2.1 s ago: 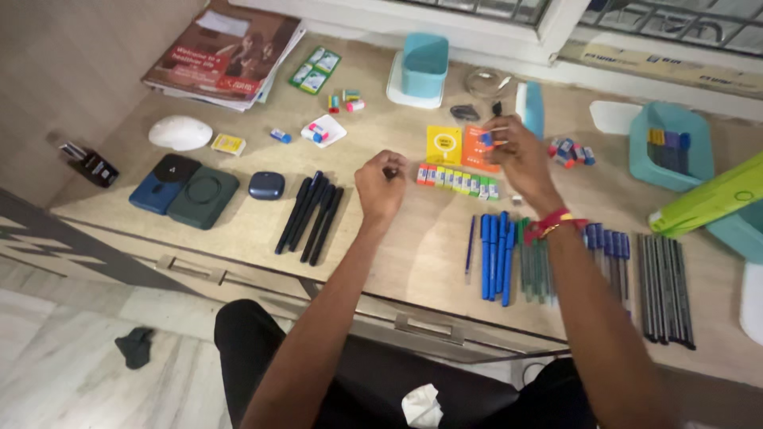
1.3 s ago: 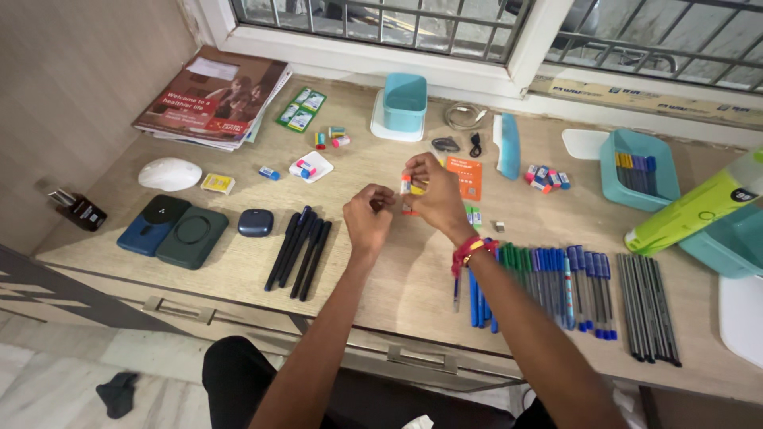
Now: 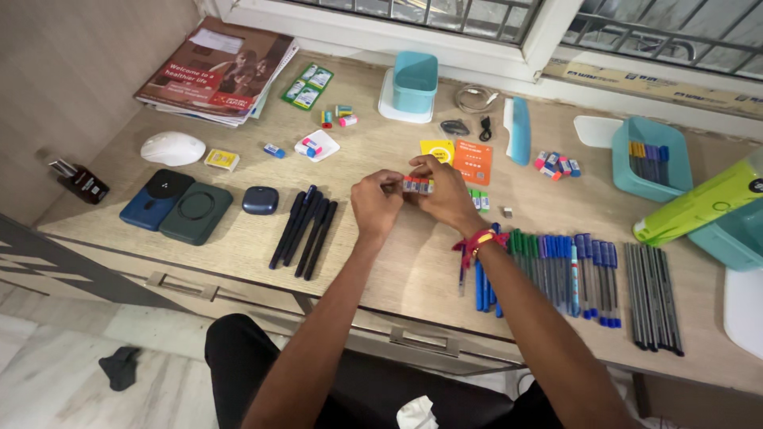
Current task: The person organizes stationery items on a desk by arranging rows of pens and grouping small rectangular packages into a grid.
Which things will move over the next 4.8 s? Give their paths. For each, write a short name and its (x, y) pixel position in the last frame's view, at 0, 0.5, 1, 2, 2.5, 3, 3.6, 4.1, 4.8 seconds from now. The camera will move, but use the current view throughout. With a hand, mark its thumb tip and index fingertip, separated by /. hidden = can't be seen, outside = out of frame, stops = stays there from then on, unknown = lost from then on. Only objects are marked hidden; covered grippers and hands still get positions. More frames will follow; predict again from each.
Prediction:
orange eraser in white sleeve: hidden hidden (556, 172) (486, 152) (440, 160) (399, 179) stops
left hand: (398, 182)/(400, 176) (399, 182)/(399, 177) (396, 181)/(398, 178) (394, 181)/(397, 177) (395, 180)/(394, 174) (376, 176)/(376, 168) (389, 181)/(388, 175) (390, 179)/(387, 175) (386, 176)/(380, 172)
right hand: (404, 196)/(412, 164) (430, 185)/(441, 151) (559, 184)/(564, 172) (495, 154)/(487, 136) (430, 176)/(439, 145) (402, 192)/(398, 169) (404, 194)/(403, 175) (514, 157)/(525, 145) (547, 151)/(562, 132)

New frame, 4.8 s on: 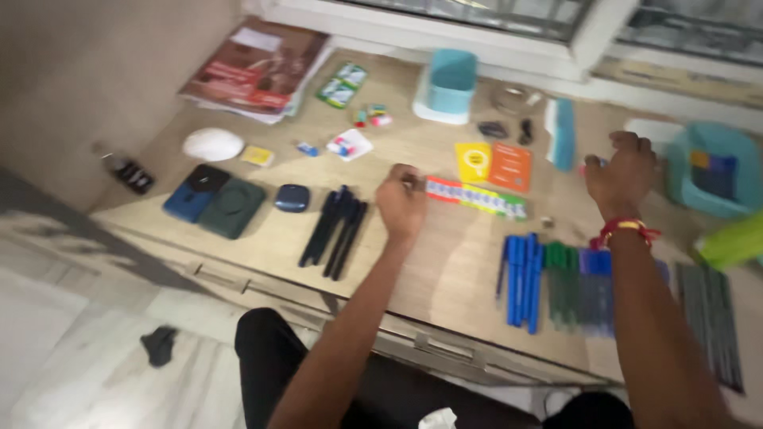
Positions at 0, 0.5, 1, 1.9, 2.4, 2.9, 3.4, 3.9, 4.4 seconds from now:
pink eraser in white sleeve: (380, 120) (380, 120) (381, 117) (427, 129) (425, 169) (426, 180) stops
left hand: (420, 179)/(414, 175) (414, 174)/(408, 168) (409, 170)/(404, 162) (403, 181)/(395, 159) (397, 184)/(389, 163) (412, 181)/(413, 173) stops
right hand: (593, 160)/(613, 141) (426, 124)/(427, 103) (378, 119)/(367, 107) (426, 123)/(417, 120) (421, 182)/(421, 151) (431, 192)/(424, 144) (435, 189)/(426, 150) (457, 175)/(464, 142) (585, 175)/(598, 169)

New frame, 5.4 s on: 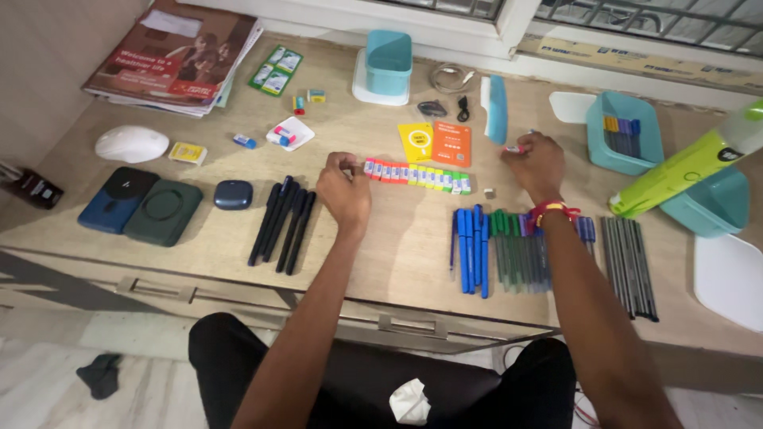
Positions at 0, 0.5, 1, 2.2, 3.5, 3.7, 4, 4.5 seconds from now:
pink eraser in white sleeve: (514, 149) (384, 148) (360, 161) (368, 165) (361, 165) (361, 165) (361, 165) hidden
pink eraser in white sleeve: (543, 145) (543, 145) (543, 145) (543, 145) (496, 128) (441, 134) (374, 142) (354, 157)
left hand: (356, 167)/(353, 159) (337, 168)/(338, 155) (349, 168)/(343, 155) (358, 167)/(354, 160) (352, 164)/(343, 158) (339, 165)/(336, 156) (333, 167)/(330, 154) (342, 167)/(336, 150)
right hand: (505, 155)/(521, 145) (383, 163)/(389, 129) (360, 170)/(363, 140) (390, 169)/(390, 134) (487, 144)/(498, 118) (437, 147)/(443, 118) (374, 160)/(372, 128) (359, 169)/(354, 133)

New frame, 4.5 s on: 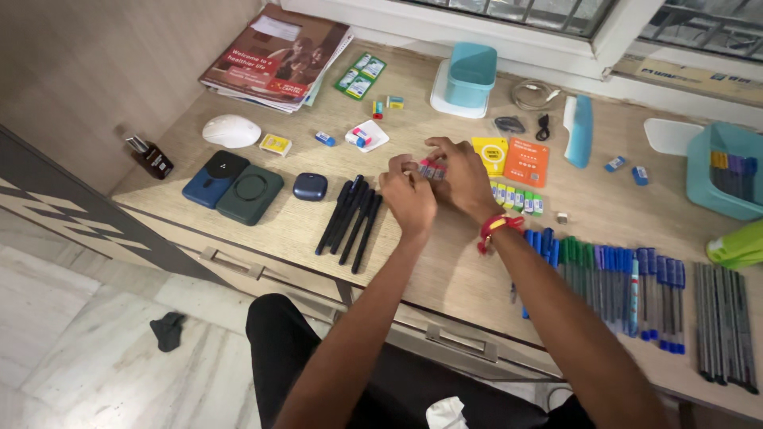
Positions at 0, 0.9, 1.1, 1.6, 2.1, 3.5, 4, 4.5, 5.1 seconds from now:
pink eraser in white sleeve: (362, 136) (362, 136) (362, 136) (362, 136) (375, 115) (407, 165) stops
blue eraser in white sleeve: (355, 141) (355, 141) (355, 141) (355, 141) (355, 141) (355, 141) (349, 134) (395, 121) (401, 145)
left hand: (414, 174)/(410, 157) (417, 170)/(408, 158) (415, 169)/(406, 156) (400, 165)/(401, 160) (395, 166)/(395, 156) (390, 164)/(392, 159) (394, 162)/(403, 164) (393, 167)/(402, 166) (392, 172)/(397, 167)
right hand: (429, 178)/(429, 142) (422, 170)/(422, 144) (421, 166)/(419, 134) (369, 137)/(345, 109) (373, 130)/(369, 90) (414, 159)/(410, 130) (356, 141)/(331, 128) (384, 136)/(390, 120) (402, 154)/(396, 134)

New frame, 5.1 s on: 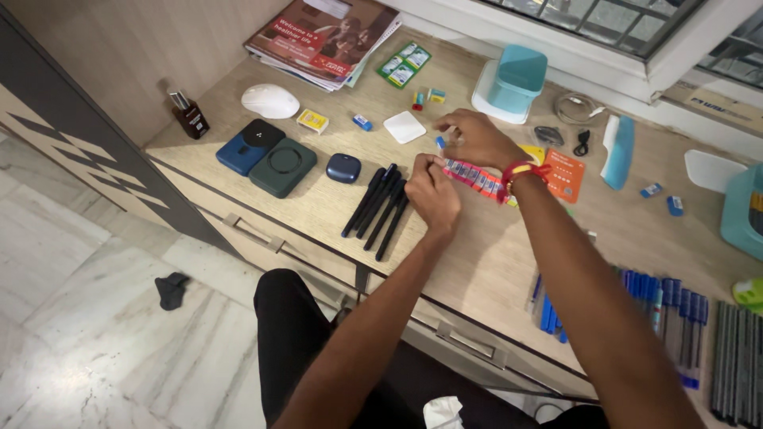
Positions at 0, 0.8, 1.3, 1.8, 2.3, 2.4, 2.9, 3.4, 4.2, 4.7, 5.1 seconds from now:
blue eraser in white sleeve: (442, 141) (446, 129) (435, 154) (443, 155) stops
blue eraser in white sleeve: (362, 122) (362, 122) (362, 122) (362, 122) (362, 122) (362, 122) (365, 126) (365, 125) (442, 151) stops
left hand: (432, 166)/(439, 161) (430, 164)/(438, 160) (432, 162)/(430, 152) (431, 161)/(428, 148) (432, 157)/(434, 151) (432, 156)/(435, 153) (441, 152)/(432, 153) (447, 157)/(438, 165) (435, 157)/(425, 139) (444, 156)/(431, 145) (451, 153)/(437, 146)
right hand: (443, 149)/(440, 128) (434, 142)/(444, 130) (433, 160)/(442, 142) (438, 165)/(442, 148) (410, 126)/(408, 101) (389, 124)/(377, 98) (369, 131)/(356, 116) (362, 139)/(367, 115) (440, 161)/(441, 138) (443, 160)/(448, 139) (443, 162)/(443, 146)

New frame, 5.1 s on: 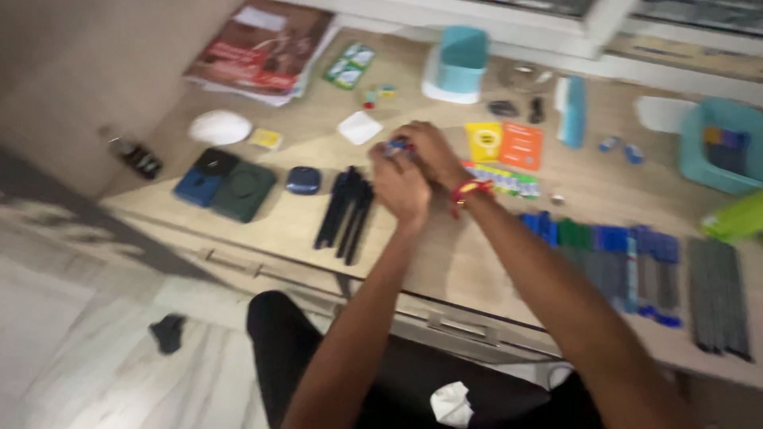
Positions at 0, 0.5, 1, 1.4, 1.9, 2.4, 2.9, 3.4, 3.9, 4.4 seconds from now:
blue eraser in white sleeve: (608, 144) (608, 144) (608, 144) (610, 133) (399, 117) (371, 146) (376, 145) (382, 144) stops
left hand: (397, 147)/(383, 142) (393, 153)/(379, 144) (390, 152)/(391, 148) (380, 153)/(379, 148) (364, 153)/(356, 146) (368, 147)/(357, 142) (370, 147)/(361, 142) (375, 147)/(366, 142) stops
right hand: (395, 156)/(392, 140) (403, 158)/(405, 128) (610, 140)/(628, 116) (600, 141)/(618, 118) (403, 132)/(406, 99) (374, 154)/(376, 127) (377, 154)/(380, 127) (384, 155)/(383, 132) (391, 158)/(393, 128) (499, 134)/(513, 105)

